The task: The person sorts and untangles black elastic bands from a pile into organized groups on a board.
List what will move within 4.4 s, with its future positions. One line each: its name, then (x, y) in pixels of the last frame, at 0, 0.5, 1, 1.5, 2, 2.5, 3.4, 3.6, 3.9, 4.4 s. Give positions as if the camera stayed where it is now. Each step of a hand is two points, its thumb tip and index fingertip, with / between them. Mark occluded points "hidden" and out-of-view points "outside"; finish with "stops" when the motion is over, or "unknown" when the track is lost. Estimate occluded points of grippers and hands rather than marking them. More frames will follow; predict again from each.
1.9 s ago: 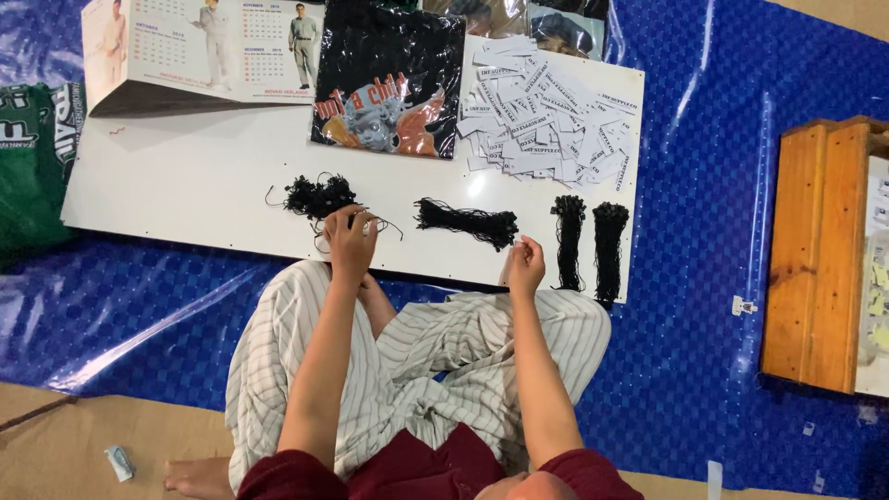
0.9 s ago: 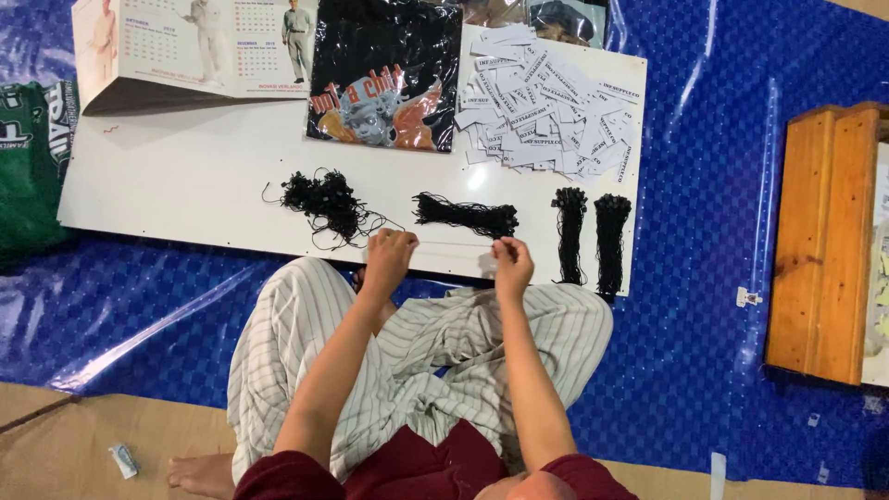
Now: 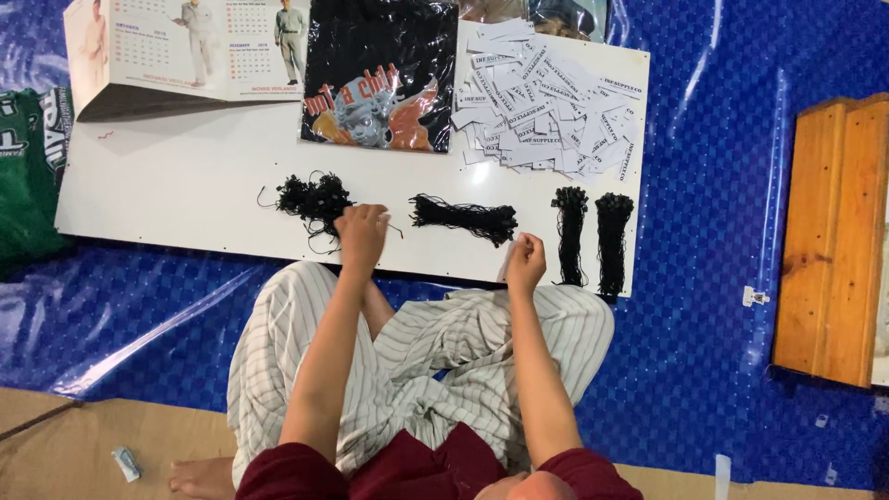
tangled pile of black bands: (314, 199) (314, 199) (314, 199) (338, 215) (339, 216) (318, 205) (311, 207) stops
black elastic band: hidden hidden hidden (404, 245) (409, 243) (446, 253) (456, 250) (458, 245) (467, 215) hidden
left hand: (387, 218)/(385, 211) (364, 220)/(358, 220) (365, 221)/(361, 220) (410, 251)/(409, 242) (397, 244)/(397, 242) (352, 222)/(354, 217) (416, 237)/(410, 239) (414, 237)/(410, 237) (418, 220)/(415, 215) (369, 218)/(363, 213)
right hand: (524, 235)/(522, 235) (523, 240)/(520, 239) (521, 241)/(518, 238) (413, 245)/(417, 230) (423, 241)/(426, 230) (475, 255)/(478, 244) (499, 250)/(503, 240) (504, 247)/(510, 237) (512, 230)/(517, 221) (521, 232)/(523, 224)

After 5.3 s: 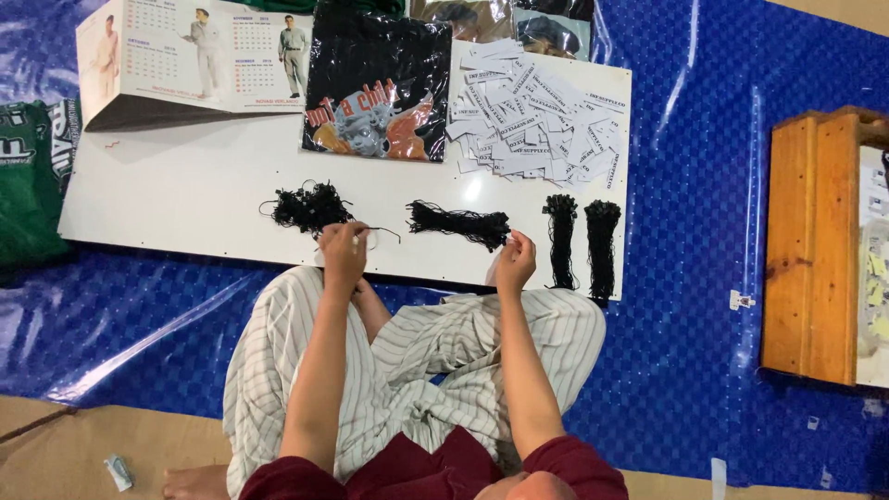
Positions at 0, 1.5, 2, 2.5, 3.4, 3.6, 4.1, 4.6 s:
tangled pile of black bands: (308, 207) (320, 212) stops
black elastic band: (378, 229) (467, 260) (471, 264) (465, 227) hidden hidden hidden hidden
left hand: (368, 230)/(364, 228) (365, 242)/(368, 229) (457, 271)/(453, 266) (419, 229)/(418, 228) (367, 250)/(360, 244) (377, 254)/(368, 248) (385, 253)/(380, 250) (387, 254)/(386, 251)
right hand: (513, 245)/(512, 232) (480, 257)/(479, 256) (486, 256)/(486, 255) (515, 231)/(514, 230) (492, 243)/(492, 235) (484, 248)/(483, 240) (452, 265)/(448, 257) (443, 265)/(439, 258)

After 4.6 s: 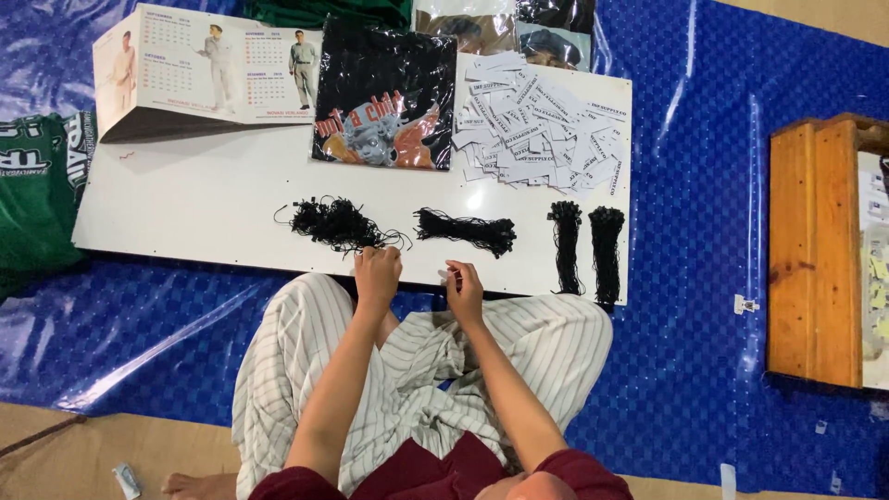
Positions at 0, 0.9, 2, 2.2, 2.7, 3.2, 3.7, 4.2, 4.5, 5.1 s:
black elastic band: hidden (432, 255) (459, 256) (460, 259) (465, 246) (448, 243) (461, 225) hidden hidden hidden
left hand: (395, 259)/(394, 256) (419, 260)/(418, 257) (436, 252)/(437, 247) (437, 250)/(434, 248) (410, 226)/(406, 224) (452, 235)/(454, 228) (422, 221)/(416, 219) (411, 222)/(408, 216) (383, 254)/(384, 251) (433, 272)/(432, 268)
right hand: (451, 269)/(447, 262) (448, 255)/(446, 246) (484, 265)/(488, 254) (477, 270)/(487, 261) (487, 266)/(486, 259) (448, 258)/(443, 254) (501, 230)/(499, 229) (504, 236)/(512, 227) (487, 248)/(494, 240) (433, 272)/(433, 264)

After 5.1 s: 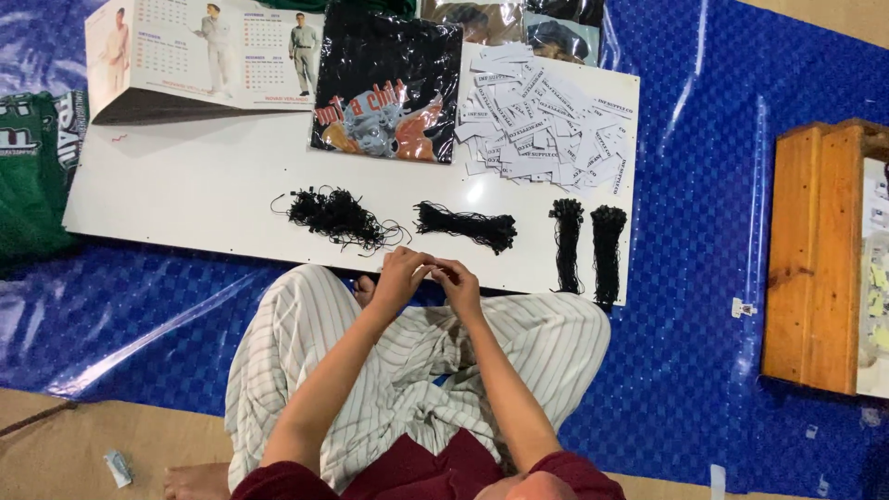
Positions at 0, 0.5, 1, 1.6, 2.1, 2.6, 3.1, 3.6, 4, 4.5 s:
tangled pile of black bands: (333, 217) (333, 217) (333, 217) (333, 217) (333, 217) (333, 217) (333, 217) (333, 217) (333, 217) (358, 222)
black elastic band: (428, 265) (443, 259) (469, 221) hidden hidden hidden hidden hidden hidden hidden
black elastic band: hidden hidden hidden hidden hidden hidden (406, 243) (430, 259) (432, 264) (438, 251)
left hand: (432, 268)/(432, 263) (427, 262)/(428, 256) (422, 222)/(422, 217) (389, 225)/(384, 220) (339, 240)/(336, 239) (338, 231)/(334, 226) (406, 248)/(410, 244) (441, 264)/(440, 258) (438, 270)/(434, 262) (395, 246)/(390, 244)
right hand: (432, 268)/(433, 259) (465, 255)/(462, 255) (516, 230)/(517, 231) (516, 235)/(521, 233) (510, 244)/(517, 240) (511, 246)/(518, 240) (452, 253)/(454, 242) (440, 261)/(439, 253) (444, 267)/(446, 256) (483, 253)/(486, 253)

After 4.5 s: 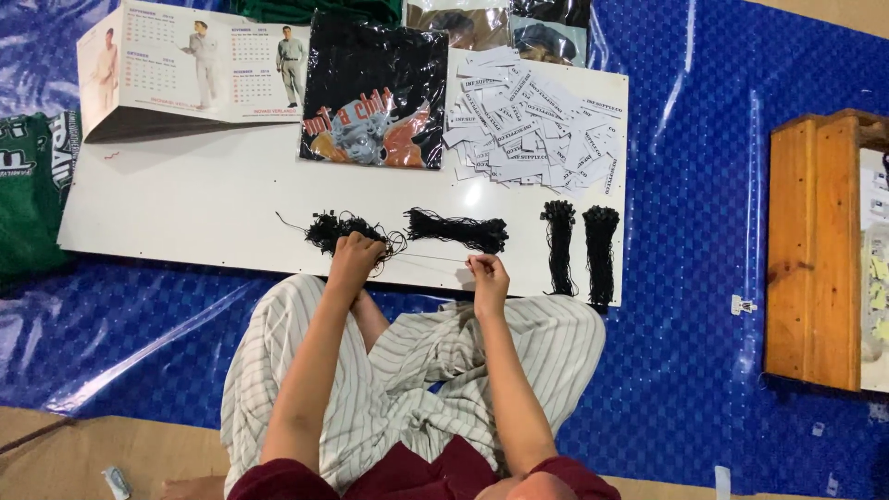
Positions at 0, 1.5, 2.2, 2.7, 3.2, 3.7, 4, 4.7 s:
tangled pile of black bands: (344, 231) (315, 224) stops
black elastic band: (428, 257) (456, 223) hidden hidden hidden hidden hidden hidden
black elastic band: hidden hidden hidden hidden (429, 263) (454, 230) (460, 222) hidden
left hand: (386, 253)/(380, 251) (415, 219)/(413, 217) (360, 240)/(352, 234) (364, 235)/(362, 232) (424, 267)/(420, 262) (407, 230)/(405, 227) (416, 221)/(414, 219) (356, 236)/(347, 230)
right hand: (473, 258)/(476, 257) (500, 232)/(501, 230) (504, 240)/(503, 237) (496, 247)/(499, 240) (441, 261)/(438, 258) (504, 236)/(502, 233) (504, 231)/(504, 228) (505, 244)/(510, 239)

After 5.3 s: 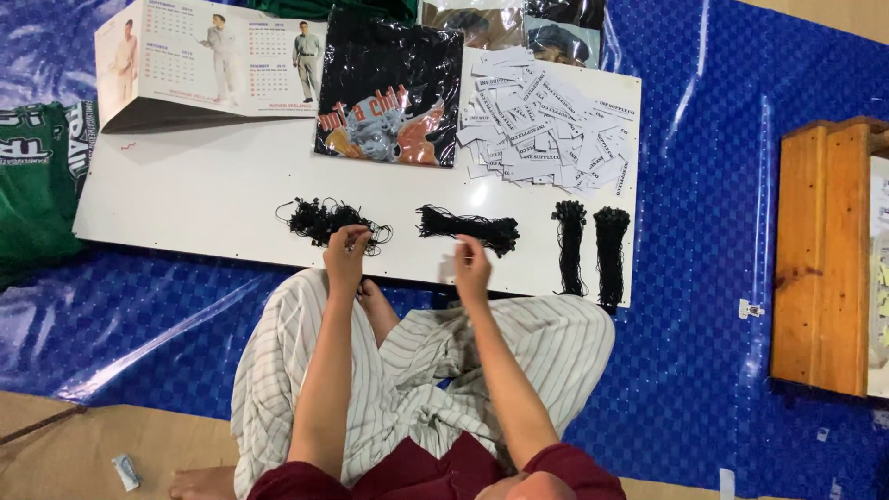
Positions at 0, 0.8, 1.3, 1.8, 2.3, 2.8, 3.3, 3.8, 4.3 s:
black elastic band: (371, 232) (405, 235) (434, 244) (469, 219) hidden hidden hidden hidden hidden
black elastic band: hidden hidden hidden hidden hidden hidden (438, 265) (451, 249) (467, 223)
left hand: (371, 232)/(365, 229) (395, 242)/(396, 237) (395, 245)/(395, 233) (426, 220)/(429, 203) (389, 223)/(380, 201) (389, 244)/(389, 240) (436, 268)/(435, 263) (418, 250)/(420, 247) (426, 221)/(423, 218)
right hand: (460, 244)/(458, 235) (422, 230)/(418, 230) (486, 242)/(482, 242) (512, 230)/(513, 229) (513, 239)/(519, 236) (509, 250)/(514, 243) (454, 263)/(454, 256) (488, 251)/(486, 250) (511, 228)/(515, 230)

